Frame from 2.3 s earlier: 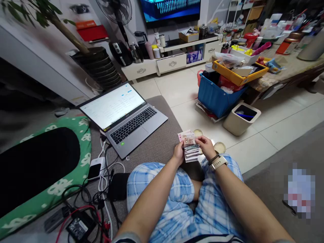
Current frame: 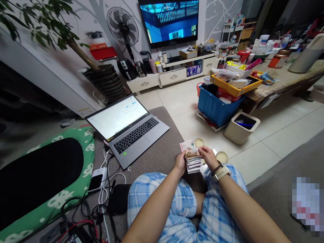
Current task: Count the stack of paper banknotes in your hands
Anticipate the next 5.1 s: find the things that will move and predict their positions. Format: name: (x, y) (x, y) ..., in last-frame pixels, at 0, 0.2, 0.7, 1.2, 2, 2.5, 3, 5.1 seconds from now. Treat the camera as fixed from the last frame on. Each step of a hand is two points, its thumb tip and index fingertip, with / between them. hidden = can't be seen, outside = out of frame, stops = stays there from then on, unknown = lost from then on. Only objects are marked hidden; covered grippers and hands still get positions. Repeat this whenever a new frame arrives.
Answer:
stack of banknotes: (192, 157) (192, 157) (192, 157) (194, 158) (193, 158) (193, 158) (193, 158) (189, 139)
right hand: (198, 148)/(199, 153) (198, 148)/(199, 152) (198, 148)/(198, 152) (198, 148)/(201, 153) (198, 149)/(200, 153) (198, 149)/(200, 152) (197, 150)/(199, 153) (191, 131)/(194, 134)

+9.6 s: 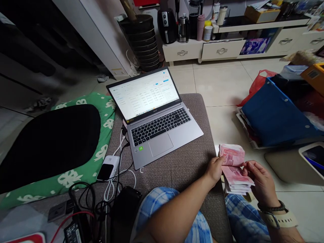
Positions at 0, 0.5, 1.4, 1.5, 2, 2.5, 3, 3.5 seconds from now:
stack of banknotes: (235, 169) (236, 169) (238, 171) (238, 171) (238, 170) (242, 172) (238, 169) (238, 167)
left hand: (227, 154)/(229, 162) (232, 159)/(233, 161) (229, 157)/(231, 165) (229, 157)/(230, 166) (229, 158)/(232, 160) (233, 161)/(232, 164) (232, 158)/(231, 161) (236, 162)/(232, 160)
right hand: (248, 163)/(245, 168) (245, 162)/(247, 163) (249, 165)/(249, 171) (250, 166)/(249, 171) (251, 166)/(250, 170) (254, 164)/(253, 168) (255, 165)/(253, 171) (256, 163)/(254, 165)

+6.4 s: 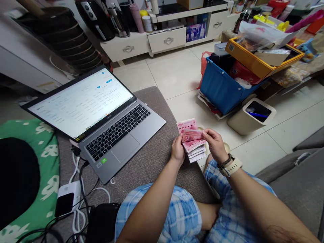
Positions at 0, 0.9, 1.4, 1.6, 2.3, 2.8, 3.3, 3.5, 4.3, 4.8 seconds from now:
left hand: (183, 133)/(187, 134) (189, 135)/(189, 136) (183, 133)/(188, 133) (183, 133)/(189, 133) (187, 134)/(190, 134) (190, 135)/(190, 137) (182, 133)/(189, 133) stops

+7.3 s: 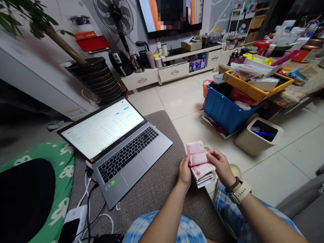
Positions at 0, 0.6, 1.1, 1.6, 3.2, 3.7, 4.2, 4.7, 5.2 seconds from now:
stack of banknotes: (199, 164) (200, 164) (200, 162) (200, 162) (206, 195) (208, 179) (208, 182) (206, 180) (210, 182)
left hand: (190, 154)/(195, 154) (195, 156)/(197, 155) (189, 154)/(194, 154) (190, 154)/(194, 154) (203, 189)/(201, 180) (204, 172)/(203, 169) unknown
right hand: (207, 153)/(208, 158) (207, 154)/(209, 155) (207, 153)/(209, 157) (207, 153)/(210, 157) (214, 183)/(215, 181) (214, 166)/(217, 168) (217, 171)/(218, 170) (218, 174)/(218, 171) (218, 170)/(220, 169)

